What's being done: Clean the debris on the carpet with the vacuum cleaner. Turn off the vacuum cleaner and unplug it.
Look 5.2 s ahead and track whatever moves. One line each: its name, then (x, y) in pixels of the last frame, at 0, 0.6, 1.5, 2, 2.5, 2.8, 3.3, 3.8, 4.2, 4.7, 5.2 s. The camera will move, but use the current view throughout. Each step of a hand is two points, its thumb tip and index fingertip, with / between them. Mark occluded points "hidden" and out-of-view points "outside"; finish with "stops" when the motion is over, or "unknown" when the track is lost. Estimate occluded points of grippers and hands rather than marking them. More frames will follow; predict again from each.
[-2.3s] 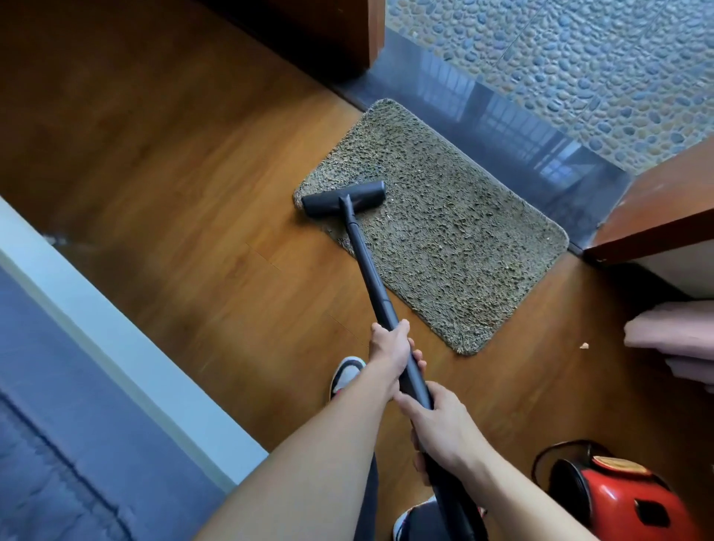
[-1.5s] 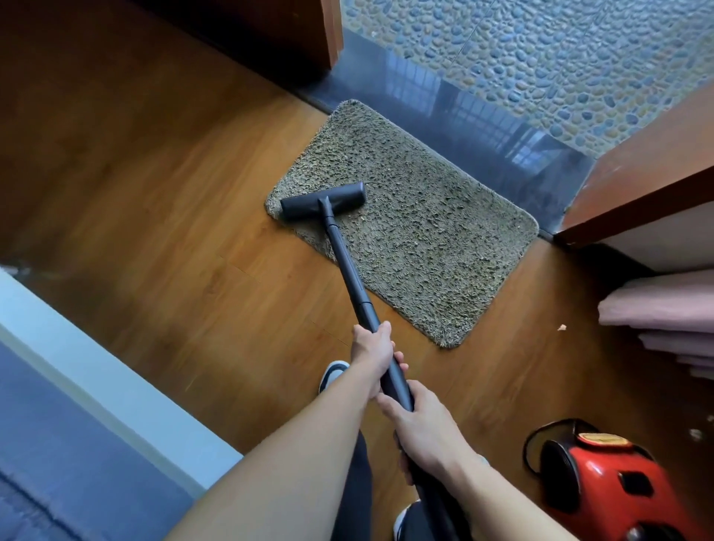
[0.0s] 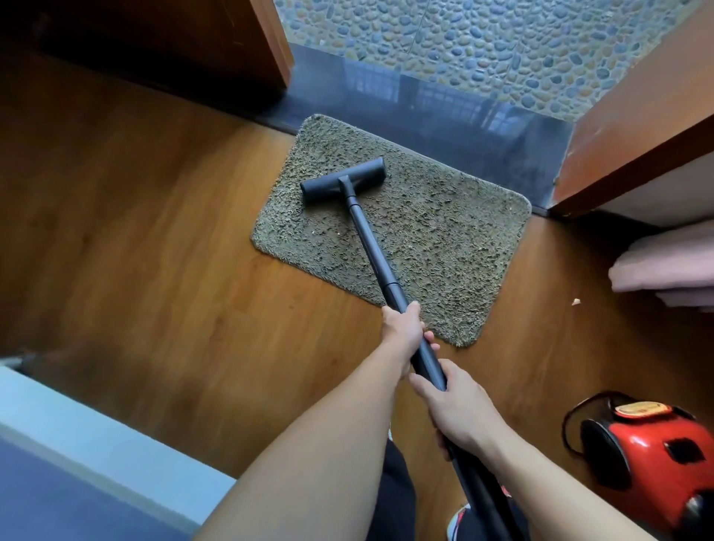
black vacuum wand with floor nozzle: (390, 288) (407, 376) (379, 344) (412, 345) (405, 300) (479, 338) (584, 336) (699, 386) outside outside outside
left hand: (415, 306)/(409, 314) (438, 393)/(437, 403) (406, 357)/(406, 366) (435, 360)/(432, 368) (426, 319)/(421, 328) (503, 362)/(494, 373) (636, 438)/(657, 385) (704, 410)/(705, 374) outside outside outside
right hand: (414, 376)/(421, 383) (458, 486)/(463, 471) (420, 437)/(430, 444) (448, 446)/(451, 443) (432, 392)/(439, 401) (512, 448)/(512, 440) (655, 449)/(658, 431) outside outside outside outside

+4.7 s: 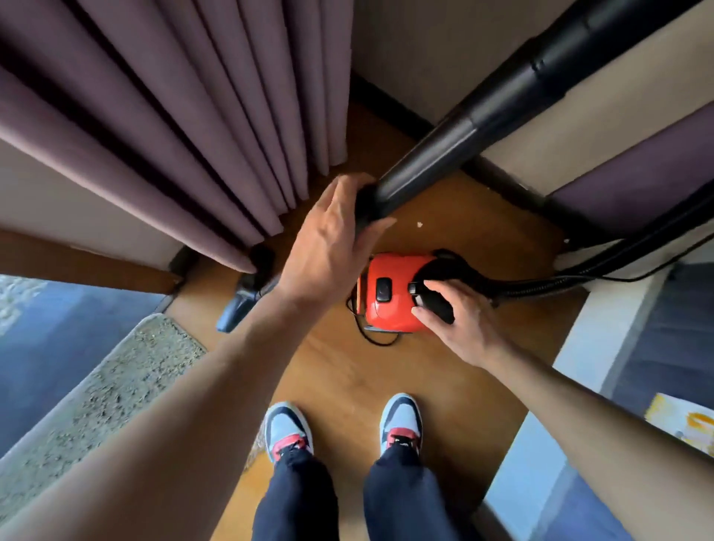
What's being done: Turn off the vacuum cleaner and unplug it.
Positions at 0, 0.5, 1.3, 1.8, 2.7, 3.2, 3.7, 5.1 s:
black vacuum wand with floor nozzle: (385, 195) (359, 211) (355, 206) (372, 196) (588, 48) (692, 48) outside outside
left hand: (389, 216)/(363, 191) (368, 226)/(351, 196) (367, 218)/(354, 190) (386, 208)/(371, 178) (592, 71)/(592, 35) (694, 81)/(679, 54) outside outside
right hand: (414, 309)/(423, 290) (383, 307)/(388, 280) (378, 291)/(397, 252) (374, 281)/(395, 244) (583, 169)/(614, 136) (676, 182)/outside outside outside

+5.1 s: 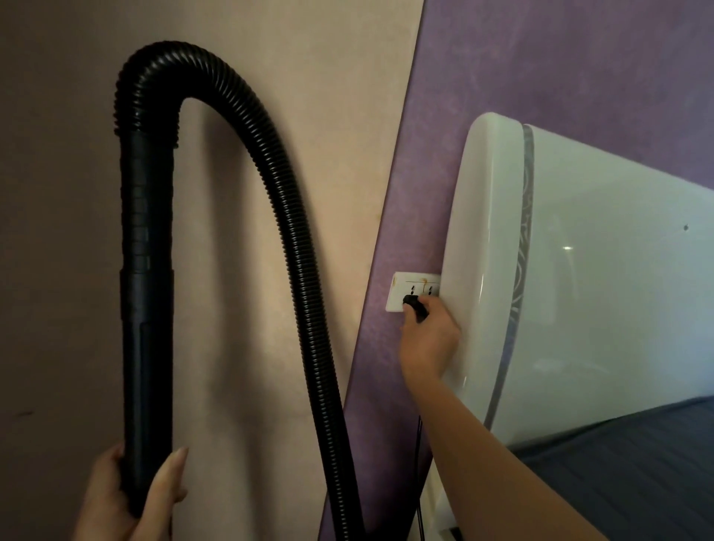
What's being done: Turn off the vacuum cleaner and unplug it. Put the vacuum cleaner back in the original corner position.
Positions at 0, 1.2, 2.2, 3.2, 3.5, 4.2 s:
black vacuum wand with floor nozzle: (148, 446) outside outside outside outside outside
black power plug with cord: (415, 306) outside hidden hidden hidden hidden
left hand: (194, 445)/(149, 448) outside outside outside outside outside
right hand: (409, 307)/(418, 300) outside outside outside outside outside

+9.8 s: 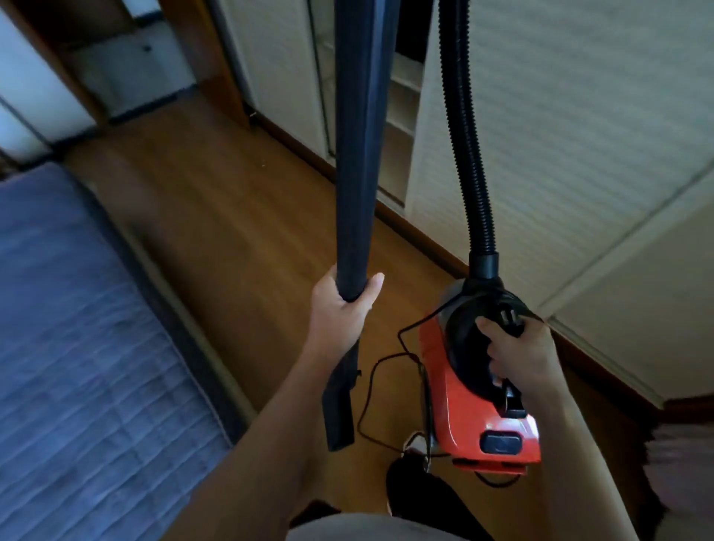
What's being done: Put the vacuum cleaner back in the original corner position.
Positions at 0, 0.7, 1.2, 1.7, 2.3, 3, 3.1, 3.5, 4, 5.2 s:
black vacuum wand with floor nozzle: (351, 268) (247, 202) (146, 146) (105, 112) (96, 38) (50, 16) (38, 6) outside outside outside
red canister vacuum cleaner: (477, 385) (394, 250) (276, 176) (230, 133) (208, 68) (152, 45) (138, 37) (112, 22) (96, 7) outside
left hand: (378, 278)/(366, 294) (276, 204)/(272, 214) (166, 139)/(166, 158) (126, 108)/(126, 119) (114, 39)/(115, 42) (67, 19)/(63, 16) (56, 11)/(51, 6) outside outside outside
right hand: (482, 320)/(494, 337) (378, 208)/(392, 216) (264, 148)/(273, 153) (219, 109)/(226, 113) (192, 55)/(200, 56) (141, 36)/(147, 33) (129, 29)/(135, 26) (104, 13)/(109, 10) outside outside

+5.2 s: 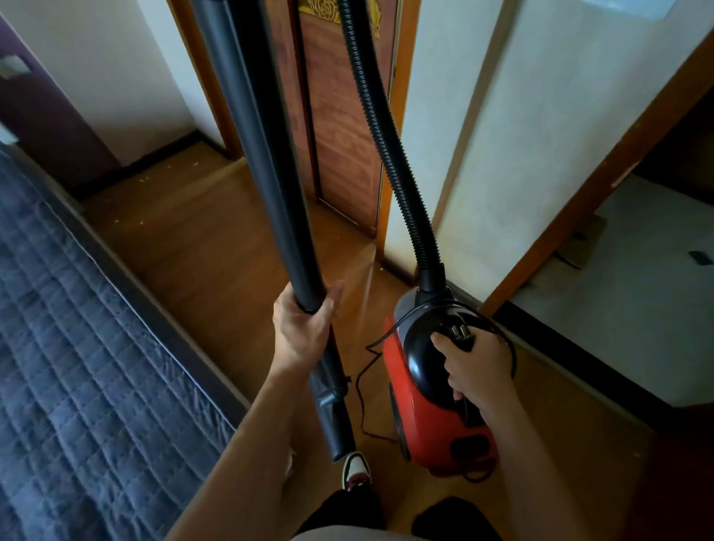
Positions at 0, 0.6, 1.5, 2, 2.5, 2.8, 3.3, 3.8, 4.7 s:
black vacuum wand with floor nozzle: (305, 281) (256, 192) (161, 127) (72, 86) (46, 68) (41, 39) (17, 13) outside outside
red canister vacuum cleaner: (438, 390) (378, 248) (295, 144) (197, 99) (168, 83) (151, 58) (130, 36) (89, 30) (74, 29)
left hand: (337, 284)/(325, 300) (283, 194)/(277, 205) (180, 125)/(179, 133) (94, 81)/(94, 93) (64, 64)/(65, 75) (59, 37)/(59, 46) (35, 13)/(36, 19) (1, 12)/(1, 17) outside
right hand: (435, 335)/(445, 357) (366, 213)/(376, 222) (274, 124)/(281, 125) (187, 84)/(192, 79) (156, 65)/(161, 63) (137, 46)/(142, 41) (115, 26)/(120, 24) (80, 22)/(83, 17) (69, 25)/(71, 20)

